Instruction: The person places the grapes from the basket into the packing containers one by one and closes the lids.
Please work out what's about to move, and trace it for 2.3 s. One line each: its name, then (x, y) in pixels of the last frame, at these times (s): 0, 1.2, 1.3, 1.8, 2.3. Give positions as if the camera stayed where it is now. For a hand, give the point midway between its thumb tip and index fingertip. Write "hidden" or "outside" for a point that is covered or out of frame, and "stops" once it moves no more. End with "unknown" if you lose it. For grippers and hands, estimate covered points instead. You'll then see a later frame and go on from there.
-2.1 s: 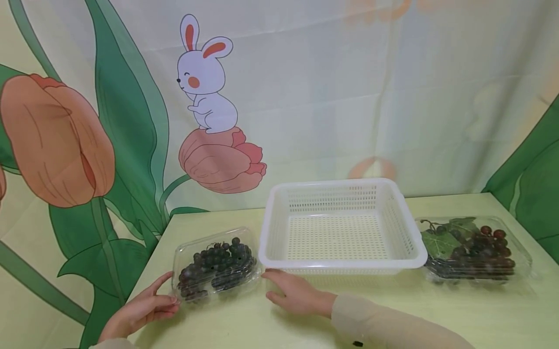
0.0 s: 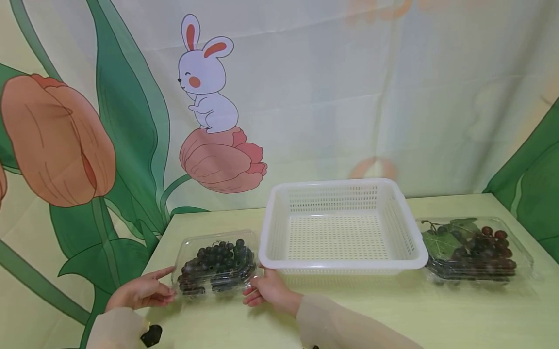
left hand: (180, 269) (179, 268) (179, 268) (174, 255) unknown

